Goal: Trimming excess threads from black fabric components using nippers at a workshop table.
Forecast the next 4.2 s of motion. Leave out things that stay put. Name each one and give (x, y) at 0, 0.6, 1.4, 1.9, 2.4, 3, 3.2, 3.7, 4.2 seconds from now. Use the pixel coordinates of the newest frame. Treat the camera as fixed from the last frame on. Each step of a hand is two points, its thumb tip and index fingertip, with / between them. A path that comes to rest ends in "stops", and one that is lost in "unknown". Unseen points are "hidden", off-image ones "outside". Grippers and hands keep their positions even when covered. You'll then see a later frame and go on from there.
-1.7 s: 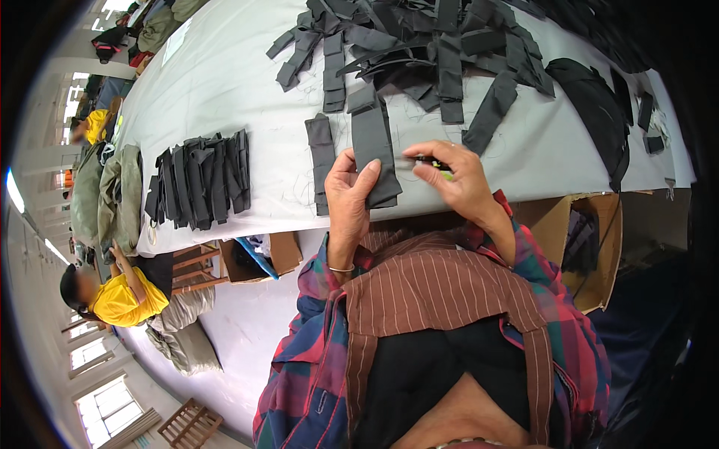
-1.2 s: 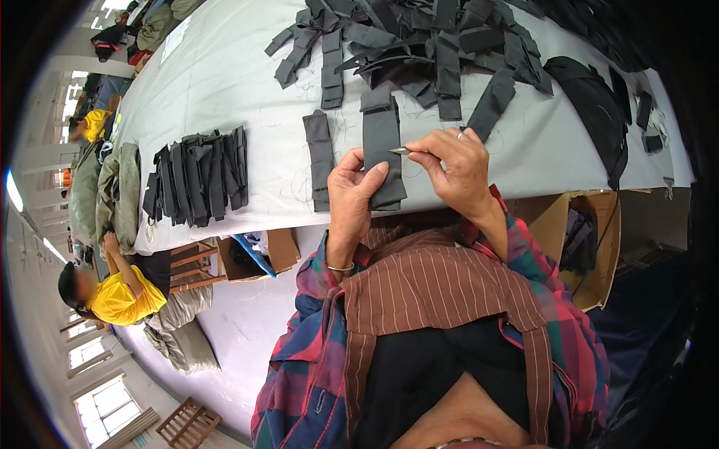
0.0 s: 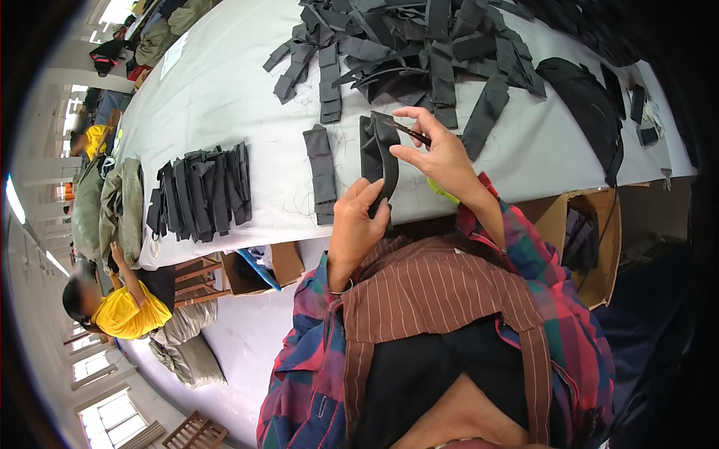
black fabric strap: (382, 161) (397, 154) (374, 177) (377, 182) stops
thread nippers with neon yellow ribbon: (415, 135) (438, 118) (456, 138) (410, 188) stops
left hand: (385, 202)/(385, 181) (382, 184)/(347, 142) (383, 169)/(378, 166) (383, 176)/(377, 173) stops
right hand: (395, 148)/(398, 119) (418, 114)/(410, 118) (439, 142)/(438, 126) (411, 188)/(413, 180) (410, 189)/(410, 184) stops

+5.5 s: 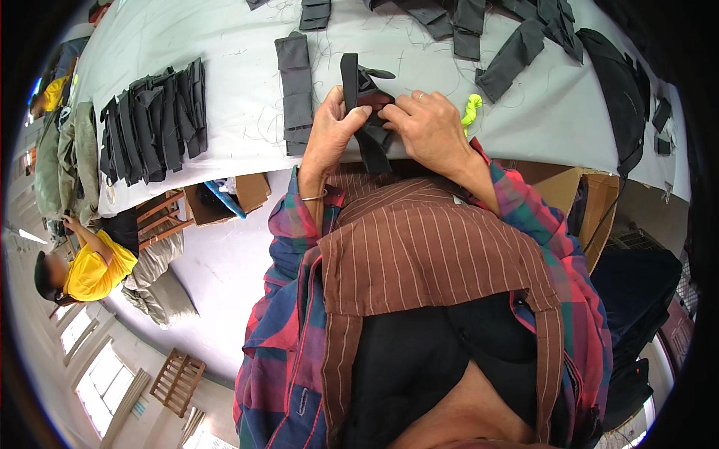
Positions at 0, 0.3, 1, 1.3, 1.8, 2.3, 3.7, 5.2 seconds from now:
black fabric strap: (363, 112) (364, 112) (372, 111) (318, 112) (123, 134) (116, 146) stops
black fabric strap: (295, 92) (295, 92) (295, 92) (295, 92) (295, 92) (310, 94) (357, 132) (342, 86)
thread nippers with neon yellow ribbon: hidden hidden (454, 79) (450, 81) (448, 93) (444, 91) (400, 126) (432, 68)
left hand: (370, 108)/(369, 91) (369, 108)/(367, 92) (369, 115)/(373, 109) (338, 109)/(342, 94) (136, 117)/(119, 125) (325, 98)/(290, 76) (330, 108)/(362, 109) (305, 93)/(357, 69)
right hand: (390, 124)/(392, 116) (386, 125)/(389, 116) (454, 93)/(448, 86) (454, 86)/(450, 79) (442, 95)/(444, 86) (438, 94)/(440, 83) (401, 123)/(399, 114) (401, 86)/(399, 79)

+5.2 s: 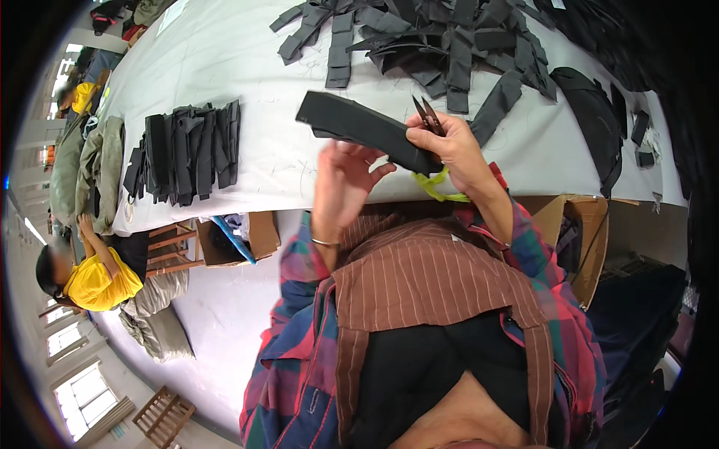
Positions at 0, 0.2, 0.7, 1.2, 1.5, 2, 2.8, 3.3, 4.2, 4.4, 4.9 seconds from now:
black fabric strap: (368, 128) (360, 137) (365, 151) (346, 153) (345, 152) (352, 150) (355, 154) (348, 158) (365, 158) (361, 166) (376, 154)
thread nippers with neon yellow ribbon: (431, 120) (415, 134) (410, 137) (392, 166) (407, 153) (406, 149) (407, 148) (393, 168) (410, 164) (402, 175) (428, 122)
left hand: (335, 137)/(374, 122) (392, 172)/(392, 133) (394, 180)/(380, 135) (362, 154)/(368, 132) (357, 156)/(366, 132) (350, 155)/(372, 132) (364, 157)/(373, 138) (362, 157)/(373, 151) (391, 182)/(389, 154) (382, 180)/(378, 152) (375, 167)/(365, 150)
right hand: (408, 135)/(407, 130) (392, 147)/(393, 142) (391, 143)/(389, 140) (385, 174)/(386, 157) (396, 164)/(392, 147) (396, 157)/(398, 143) (403, 159)/(400, 135) (391, 182)/(379, 161) (400, 169)/(387, 154) (403, 175)/(377, 158) (403, 136)/(409, 142)

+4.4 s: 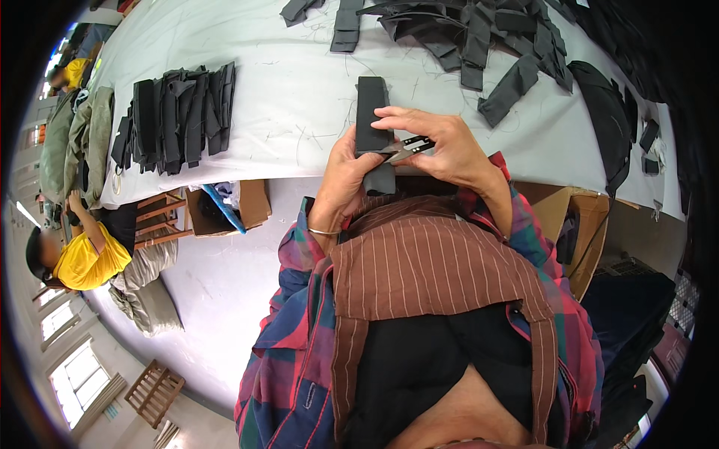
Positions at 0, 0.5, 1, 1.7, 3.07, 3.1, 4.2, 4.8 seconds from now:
black fabric strap: (374, 132) (388, 120) (375, 127) (387, 124) (379, 108) (382, 107) (370, 115) (367, 116)
thread nippers with neon yellow ribbon: (409, 147) (440, 94) (441, 107) (408, 122) (419, 142) (428, 134) (423, 147) (435, 136)
left hand: (386, 151)/(383, 121) (379, 136)/(369, 119) (367, 131)/(372, 128) (385, 143)/(377, 141) (388, 137)/(390, 122) (393, 138)/(393, 123) (380, 130)/(383, 126) (371, 127)/(379, 127)
right hand: (409, 148)/(383, 127) (413, 106)/(419, 113) (424, 106)/(423, 86) (406, 130)/(408, 118) (404, 153)/(403, 143) (403, 147)/(405, 138) (417, 156)/(422, 144) (427, 142)/(427, 135)

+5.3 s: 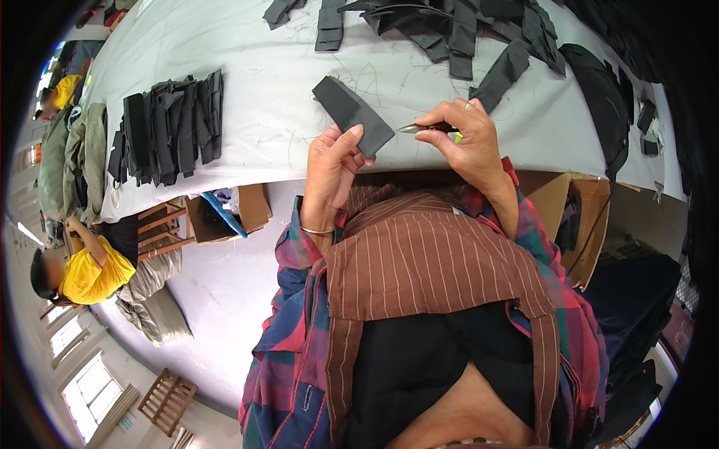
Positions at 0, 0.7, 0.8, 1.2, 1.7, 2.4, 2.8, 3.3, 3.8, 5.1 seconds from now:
black fabric strap: (354, 116) (373, 153) (372, 152) (371, 152) (371, 152) (377, 153) (374, 153) (372, 151) (370, 155) (367, 162)
thread nippers with neon yellow ribbon: (426, 128) (426, 88) (426, 87) (403, 96) (394, 98) (380, 105) (397, 85) (370, 86) (388, 133) (370, 153)
left hand: (357, 125)/(364, 126) (353, 105)/(373, 104) (348, 106)/(368, 107) (337, 105)/(372, 107) (329, 106)/(373, 107) (334, 106)/(379, 107) (332, 108)/(372, 98) (340, 102)/(355, 97) (332, 115)/(354, 114) (329, 125)/(349, 121)
right hand: (415, 139)/(420, 125) (410, 91)/(407, 79) (414, 96)/(410, 78) (398, 103)/(397, 91) (390, 104)/(391, 94) (382, 110)/(379, 96) (387, 102)/(388, 83) (362, 92)/(365, 89) (385, 142)/(383, 128) (372, 161)/(371, 148)

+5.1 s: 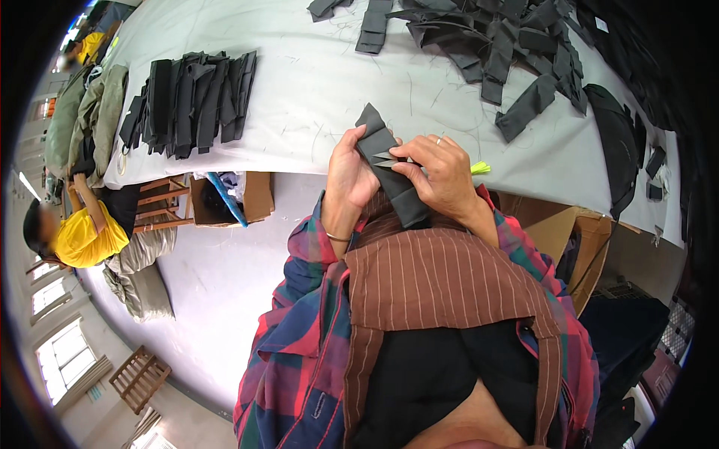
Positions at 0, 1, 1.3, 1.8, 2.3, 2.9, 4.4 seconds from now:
black fabric strap: (390, 168) (384, 182) (384, 195) (382, 209) (414, 218) (406, 194) (401, 141)
thread nippers with neon yellow ribbon: (398, 159) (392, 180) (387, 191) (417, 174) (472, 169) (464, 174) (438, 166)
left hand: (359, 125)/(379, 125) (350, 144)/(378, 129) (350, 153)/(378, 138) (347, 164)/(382, 151) (408, 205)/(415, 177) (391, 209)/(413, 179) (363, 133)/(374, 113)
right hand: (397, 167)/(399, 154) (390, 187)/(395, 176) (385, 198)/(390, 187) (401, 184)/(401, 158) (444, 170)/(448, 170) (434, 189)/(437, 155) (426, 167)/(416, 158)

